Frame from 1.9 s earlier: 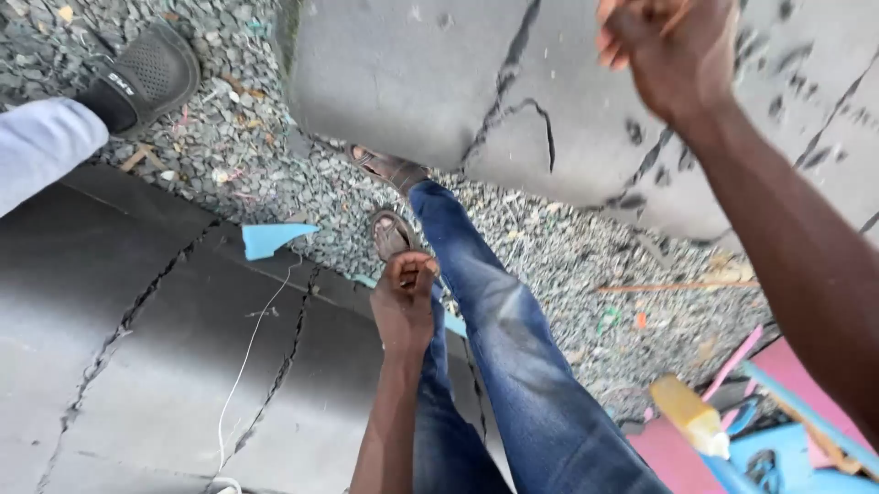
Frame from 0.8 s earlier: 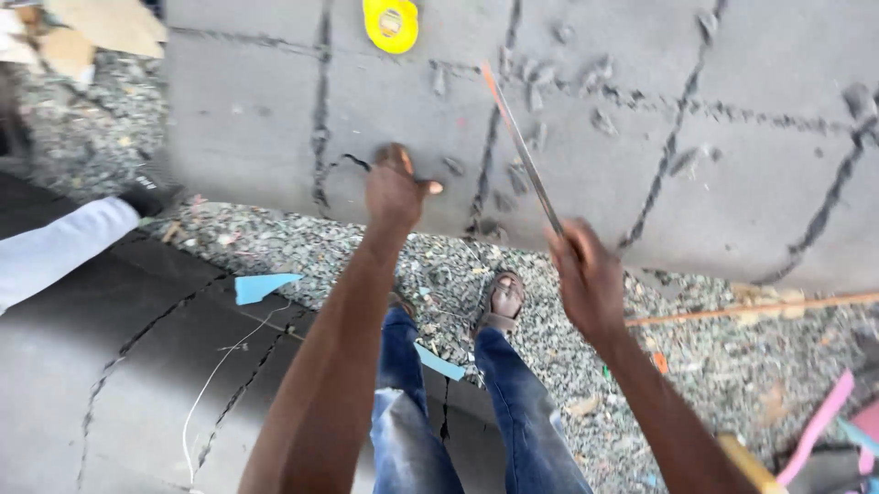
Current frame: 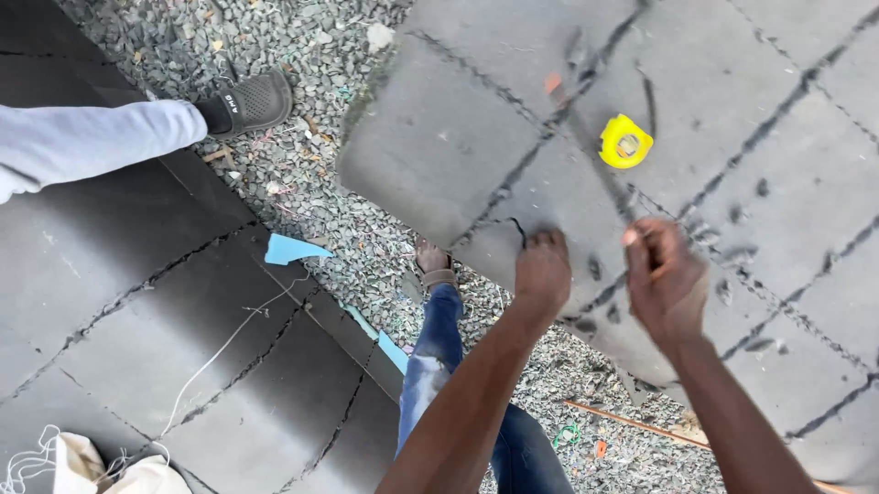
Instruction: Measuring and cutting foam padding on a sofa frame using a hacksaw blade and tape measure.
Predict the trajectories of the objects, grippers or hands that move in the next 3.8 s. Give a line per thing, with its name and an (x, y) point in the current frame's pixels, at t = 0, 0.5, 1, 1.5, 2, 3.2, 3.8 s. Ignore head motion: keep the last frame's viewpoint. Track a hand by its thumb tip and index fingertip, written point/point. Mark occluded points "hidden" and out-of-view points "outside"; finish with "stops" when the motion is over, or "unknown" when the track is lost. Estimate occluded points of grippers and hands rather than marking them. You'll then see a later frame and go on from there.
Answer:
hacksaw blade: (604, 176) (713, 42) (566, 58) (465, 62) (452, 55) (528, 111) (566, 141)
yellow tape measure: (625, 143) (697, 92) (692, 84) stops
left hand: (563, 260)/(552, 238) (499, 144)/(494, 115) (513, 157)/(511, 120) (508, 156)/(513, 118) (523, 182)/(478, 158) (525, 175)/(477, 156) (579, 186)/(550, 150)
right hand: (633, 233)/(634, 232) (672, 111)/(723, 66) (561, 118)/(581, 124) (508, 91)/(498, 76) (492, 87)/(466, 57) (572, 151)/(552, 120) (610, 173)/(580, 150)

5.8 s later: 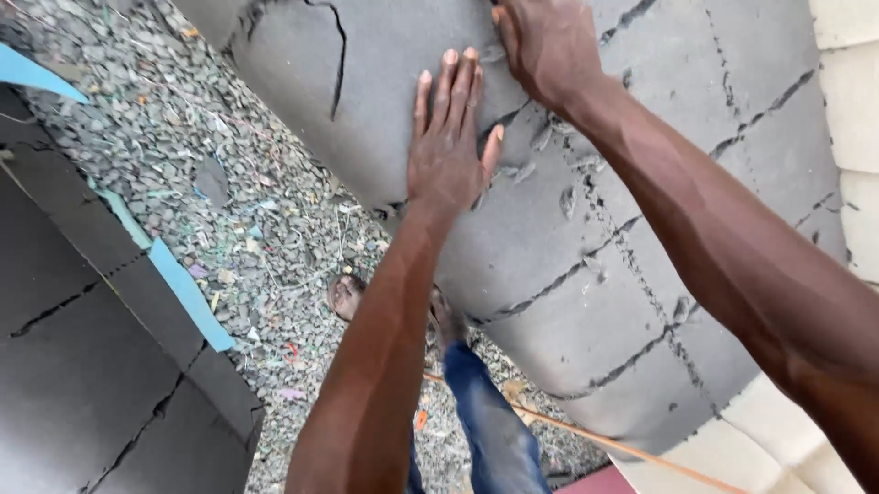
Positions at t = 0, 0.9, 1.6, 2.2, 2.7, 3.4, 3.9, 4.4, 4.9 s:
hacksaw blade: hidden hidden (542, 102) (565, 142) (572, 162) (585, 186) (604, 210) (640, 274) (635, 269)
left hand: (501, 125)/(476, 63) (503, 122)/(478, 64) (505, 124)/(479, 69) (552, 199)/(539, 152) (553, 199)/(543, 159) (588, 270)/(591, 234) (588, 267)/(586, 233) (606, 290)/(608, 258) (618, 321)/(616, 283)

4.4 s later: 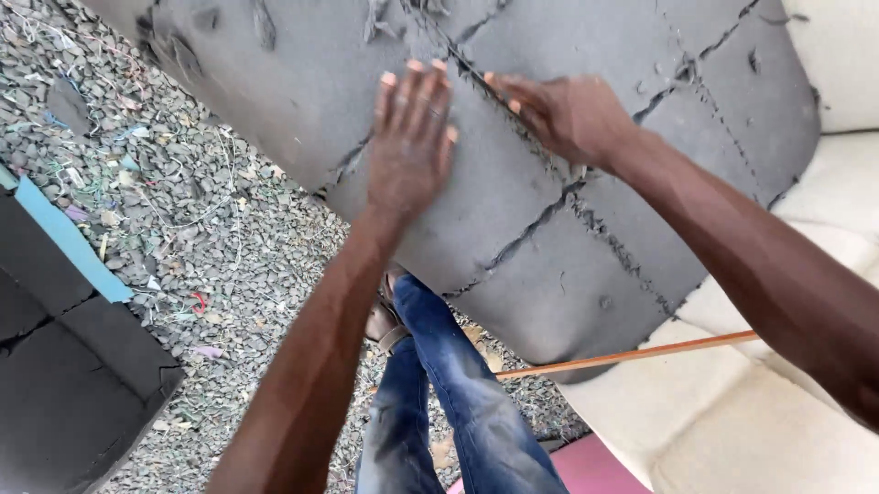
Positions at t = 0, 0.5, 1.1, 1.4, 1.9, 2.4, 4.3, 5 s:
hacksaw blade: (508, 110) (505, 109) (500, 108) (514, 116) (534, 153) (607, 221) stops
left hand: (459, 130)/(446, 79) (492, 178)/(479, 126) (492, 176)/(480, 128) (496, 176)/(481, 128) (493, 173)/(483, 131) (494, 174)/(486, 131) (748, 476)/(691, 427) (688, 416)/(651, 413)
right hand: (507, 108)/(490, 77) (473, 75)/(453, 47) (531, 151)/(510, 120) (545, 160)/(524, 132) (568, 192)/(548, 164) (638, 329)/(631, 329) outside outside

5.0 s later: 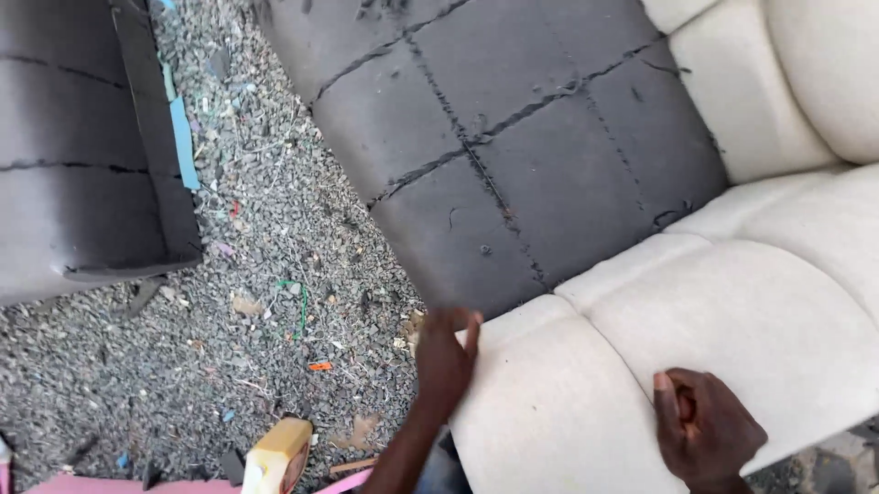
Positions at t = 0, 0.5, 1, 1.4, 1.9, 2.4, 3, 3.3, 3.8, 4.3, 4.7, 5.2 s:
hacksaw blade: (488, 180) (488, 180) (468, 149) (481, 164) (493, 173) (503, 183) (532, 219) (535, 222) (531, 225) (549, 224) (564, 236) (582, 252)
left hand: (477, 317)/(456, 314) (450, 204)/(382, 231) (453, 203)/(382, 231) (451, 201)/(381, 229) (449, 199)/(380, 228) (452, 200)/(381, 229) (451, 200)/(382, 227) (451, 199)/(383, 226) (453, 201)/(383, 228) (455, 202)/(384, 229) (465, 217)/(384, 226) (466, 220)/(383, 227)
right hand: (668, 373)/(661, 382) (526, 234)/(543, 235) (479, 170)/(468, 137) (499, 199)/(486, 169) (492, 186)/(499, 168) (494, 190)/(497, 176) (526, 220)/(528, 214) (530, 227)/(533, 223) (531, 230)/(539, 230) (528, 218)/(537, 213) (532, 233)/(546, 233) (539, 242)/(552, 243)

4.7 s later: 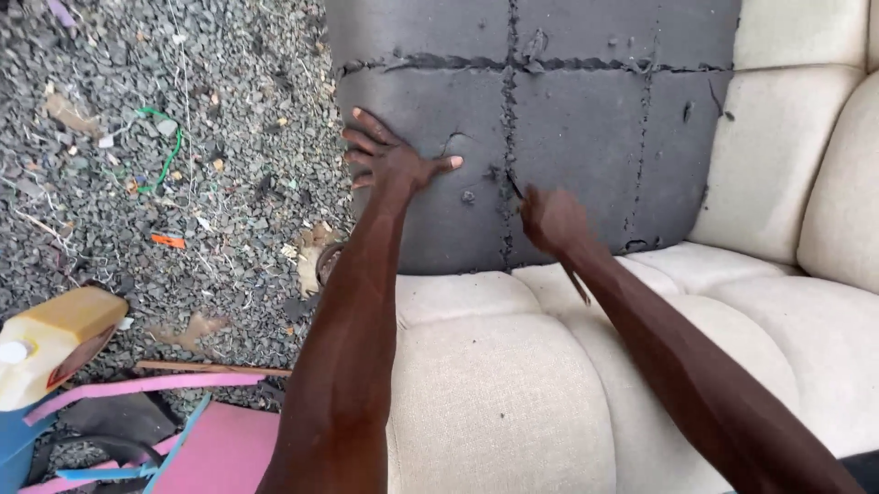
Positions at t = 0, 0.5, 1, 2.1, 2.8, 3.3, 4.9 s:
hacksaw blade: (547, 233) (560, 260) (554, 282) (569, 320) (575, 312) (637, 213) hidden
left hand: (462, 162)/(357, 119) (462, 166)/(355, 120) (464, 162)/(356, 121) (460, 167)/(358, 121) (455, 172)/(354, 124) (466, 168)/(360, 125) outside
right hand: (518, 215)/(530, 221) (525, 230)/(535, 236) (522, 248)/(531, 263) (530, 289)/(536, 283) (536, 289)/(547, 301) (641, 205)/(631, 197) unknown

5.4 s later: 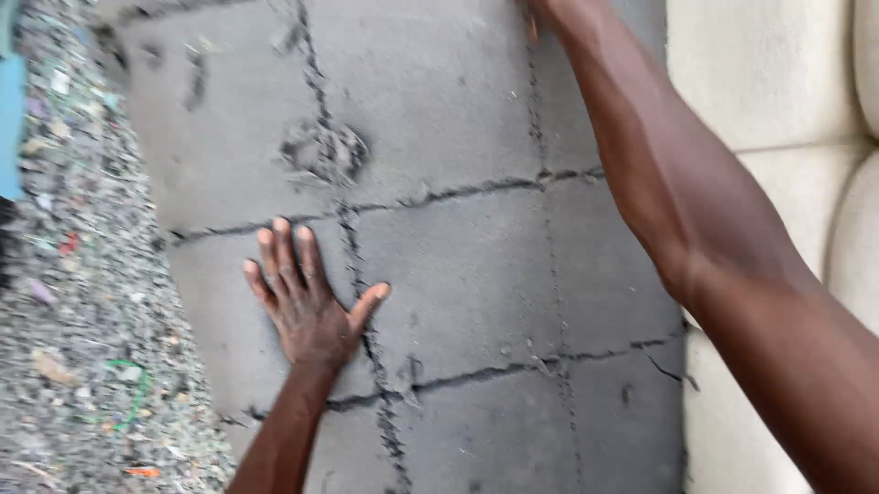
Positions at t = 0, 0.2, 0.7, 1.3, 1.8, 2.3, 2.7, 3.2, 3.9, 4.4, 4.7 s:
hacksaw blade: hidden hidden (553, 100) (535, 81) (547, 153) (549, 222) (554, 276) (563, 334) (565, 354) (564, 383) (579, 437)
left hand: (392, 288)/(303, 228) (392, 290)/(301, 230) (394, 302)/(305, 249) (388, 301)/(299, 248) (392, 299)/(304, 248) (388, 303)/(298, 241) (387, 300)/(301, 239) (392, 305)/(303, 252) (393, 308)/(310, 252) outside/(510, 452) outside/(511, 443)

